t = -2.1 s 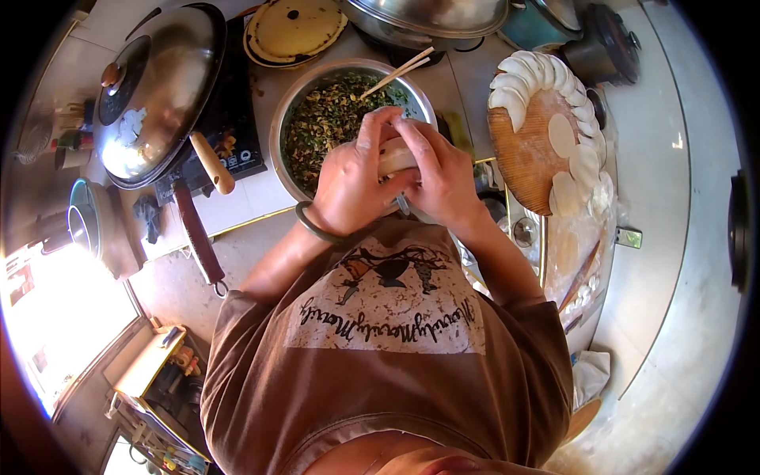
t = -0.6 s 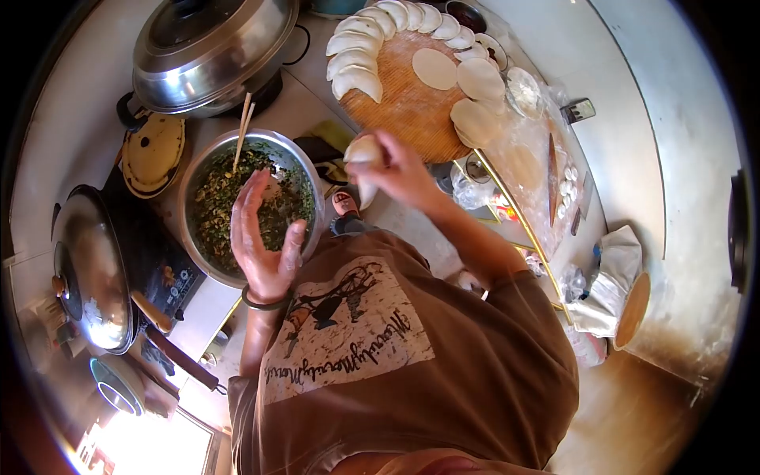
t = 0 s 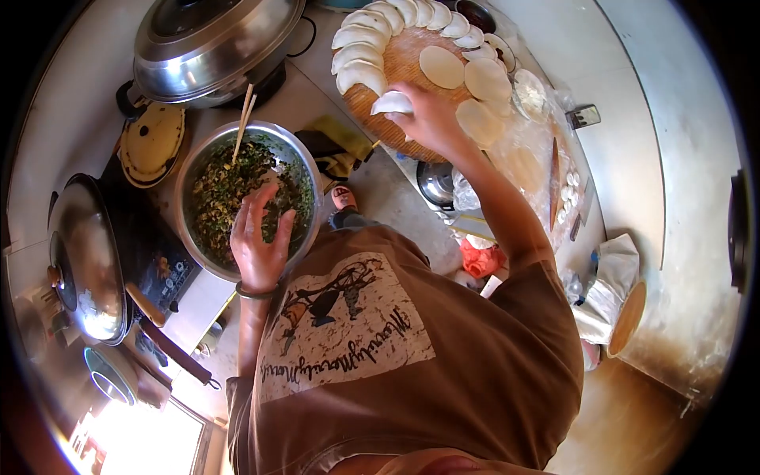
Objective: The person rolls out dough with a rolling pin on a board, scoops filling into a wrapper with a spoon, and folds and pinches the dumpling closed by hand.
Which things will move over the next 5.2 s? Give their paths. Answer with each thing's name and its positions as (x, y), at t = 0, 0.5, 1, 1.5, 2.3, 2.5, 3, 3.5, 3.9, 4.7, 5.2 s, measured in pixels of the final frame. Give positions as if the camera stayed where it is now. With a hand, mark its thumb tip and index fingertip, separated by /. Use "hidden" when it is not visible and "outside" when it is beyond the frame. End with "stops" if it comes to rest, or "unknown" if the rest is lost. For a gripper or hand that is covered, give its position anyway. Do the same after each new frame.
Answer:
white crescent dumpling: (392, 103) (367, 96) stops
round dough wrapper for a dumpling: (442, 67) (442, 67) (442, 67) (439, 67) (262, 203) (212, 241) (192, 256) (197, 249) (195, 251) (189, 250) (232, 207)
metal spoon: (271, 266) (271, 266) (271, 266) (271, 266) (271, 266) (271, 266) (239, 261) (251, 206) (259, 213) (237, 216) (191, 241)
left hand: (288, 211)/(274, 187) (286, 214)/(272, 192) (294, 211)/(283, 187) (298, 219)/(286, 196) (204, 219)/(249, 179) (189, 258)/(198, 225) (170, 274)/(178, 236) (172, 264)/(184, 231) (173, 266)/(182, 233) (168, 263)/(176, 232) (202, 213)/(216, 190)
right hand: (390, 114)/(393, 88) (376, 107)/(383, 77) (476, 94)/(484, 85) (438, 58)/(443, 49) (260, 180)/(263, 166) (267, 213)/(261, 207) (273, 237)/(271, 233) (290, 180)/(293, 178) (301, 188)/(298, 186) (270, 192)/(261, 194) (263, 210)/(242, 203)

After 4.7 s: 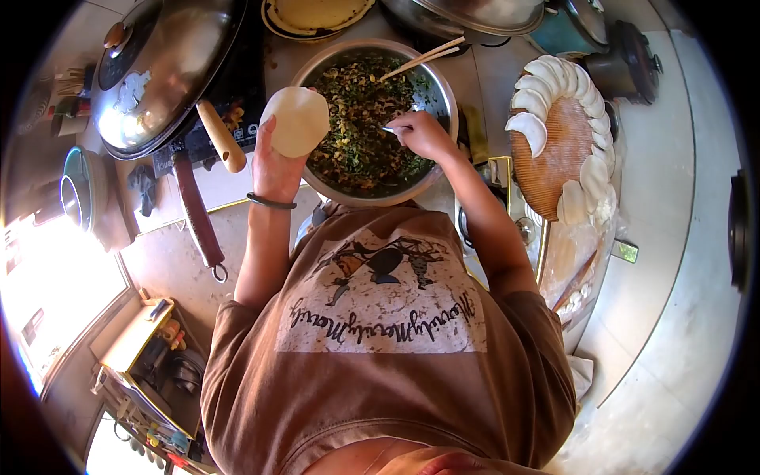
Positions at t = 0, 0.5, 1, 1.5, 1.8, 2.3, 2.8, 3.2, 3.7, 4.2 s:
round dough wrapper for a dumpling: (296, 121) (364, 117) (329, 118) (311, 130) (363, 129) (387, 120) (375, 116) (371, 113) (367, 109) (373, 121)
metal spoon: (387, 129) (389, 117) (419, 126) (398, 129) (417, 121) (413, 132) (428, 130) (434, 135) (434, 138) (415, 154)
left hand: (272, 116)/(296, 95) (336, 98)/(363, 91) (306, 104)/(329, 94) (284, 118)/(310, 105) (338, 110)/(365, 99) (360, 96)/(394, 90) (350, 96)/(381, 87) unknown
right hand: (397, 130)/(385, 125) (410, 144)/(398, 122) (425, 143)/(420, 134) (416, 134)/(404, 128) (436, 141)/(427, 124) (428, 167)/(422, 141) (454, 170)/(444, 145) (469, 171)/(457, 149) (467, 173)/(456, 154) (426, 171)/(421, 160)

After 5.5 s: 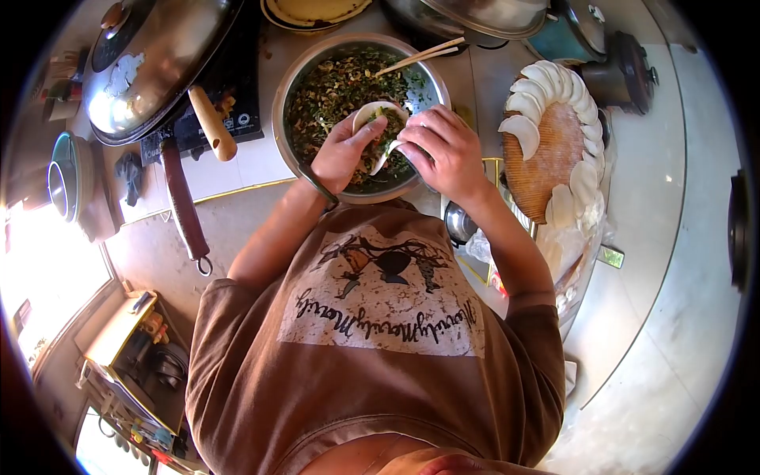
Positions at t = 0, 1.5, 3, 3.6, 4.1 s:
round dough wrapper for a dumpling: (380, 133) (384, 136) (386, 148) (386, 151) (385, 160)
left hand: (377, 117)/(394, 116) (394, 147)/(402, 111) (392, 173)/(406, 128) (399, 174)/(408, 136) (403, 182)/(409, 146)
right hand: (401, 146)/(406, 138) (409, 150)/(417, 129) (410, 147)/(421, 131) (407, 151)/(414, 131) (403, 160)/(409, 149)

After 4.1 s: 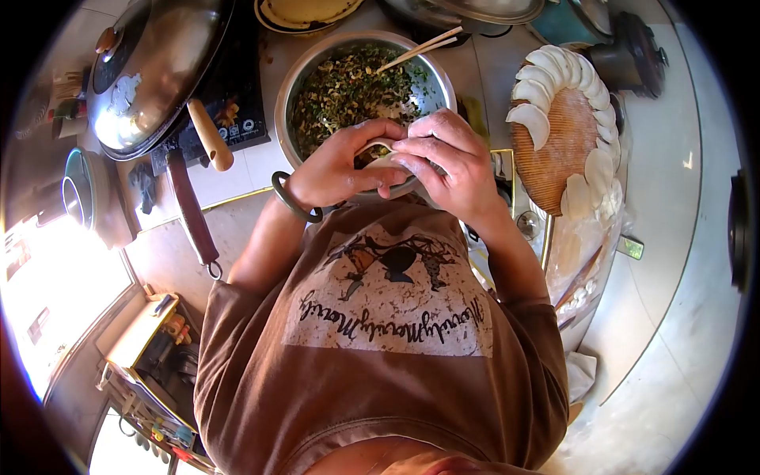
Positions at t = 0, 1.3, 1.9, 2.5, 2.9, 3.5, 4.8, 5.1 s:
round dough wrapper for a dumpling: (382, 159) (389, 140) (383, 151) (386, 161) (388, 164) (389, 163) (398, 164) (400, 161)
left hand: (402, 180)/(407, 143) (405, 175)/(398, 127) (408, 177)/(405, 129) (408, 183)/(407, 137) (414, 189)/(413, 140) (413, 192)/(413, 144) (422, 189)/(421, 141) (413, 189)/(408, 141)
right hand: (400, 157)/(404, 146) (403, 158)/(406, 114) (417, 154)/(421, 140) (415, 170)/(418, 142) (419, 166)/(423, 151) (414, 169)/(423, 152) (417, 165)/(424, 150) (413, 162)/(418, 139)

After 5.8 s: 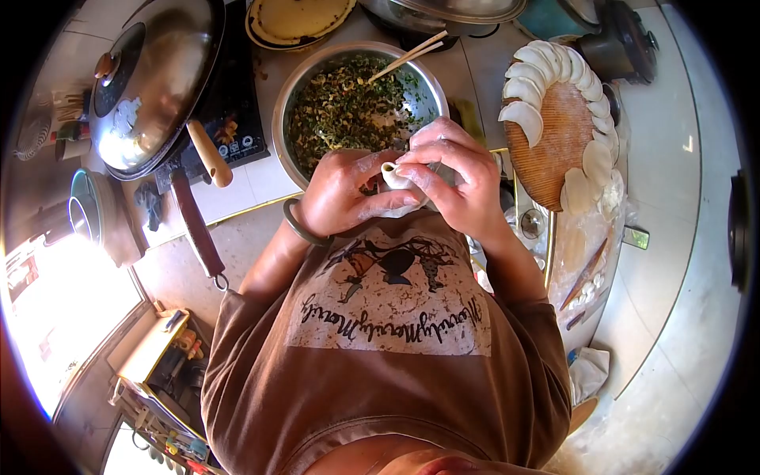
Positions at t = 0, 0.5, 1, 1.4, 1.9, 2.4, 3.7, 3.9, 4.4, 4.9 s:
round dough wrapper for a dumpling: (399, 183) (398, 201) (400, 198) (404, 189) (399, 169) (391, 160) (395, 150) (392, 146) (386, 141) (385, 139)
left hand: (411, 204)/(404, 159) (415, 203)/(405, 182) (412, 196)/(410, 176) (408, 192)/(408, 169) (404, 182)/(400, 146) (409, 181)/(394, 127) (408, 173)/(391, 122) (405, 167)/(388, 118) (397, 160)/(376, 111) (390, 156)/(372, 109)
right hand: (404, 171)/(398, 152) (404, 165)/(403, 159) (396, 152)/(390, 147) (396, 148)/(393, 144) (401, 142)/(397, 134) (407, 141)/(404, 135) (431, 135)/(429, 129) (430, 139)/(432, 131) (433, 148)/(433, 140) (424, 162)/(429, 155)

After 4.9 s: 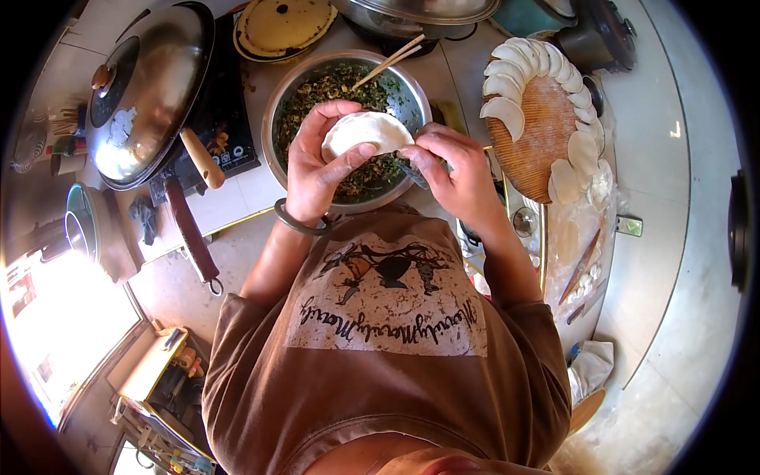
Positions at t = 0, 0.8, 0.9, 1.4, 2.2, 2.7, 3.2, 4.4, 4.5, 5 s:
round dough wrapper for a dumpling: (367, 135) (399, 141) (414, 141) (446, 133) (564, 115) (550, 84) (554, 92) stops
round dough wrapper: (563, 182) (563, 182) (563, 182) (563, 182) (563, 182) (563, 182) (563, 182) (563, 182) (567, 182) (562, 163)
left hand: (373, 150)/(353, 108) (423, 170)/(391, 92) (427, 177)/(398, 111) (461, 159)/(415, 88) (477, 158)/(468, 119) (461, 159)/(458, 129) (451, 161)/(451, 133) (450, 171)/(451, 148) (448, 170)/(449, 149) (432, 125)/(452, 136)
right hand: (405, 155)/(410, 148) (408, 153)/(409, 105) (418, 150)/(428, 105) (434, 146)/(453, 105) (552, 119)/(566, 109) (544, 93)/(551, 78) (575, 153)/(579, 148) (573, 184)/(576, 190) (574, 182)/(577, 188) (560, 153)/(560, 145)

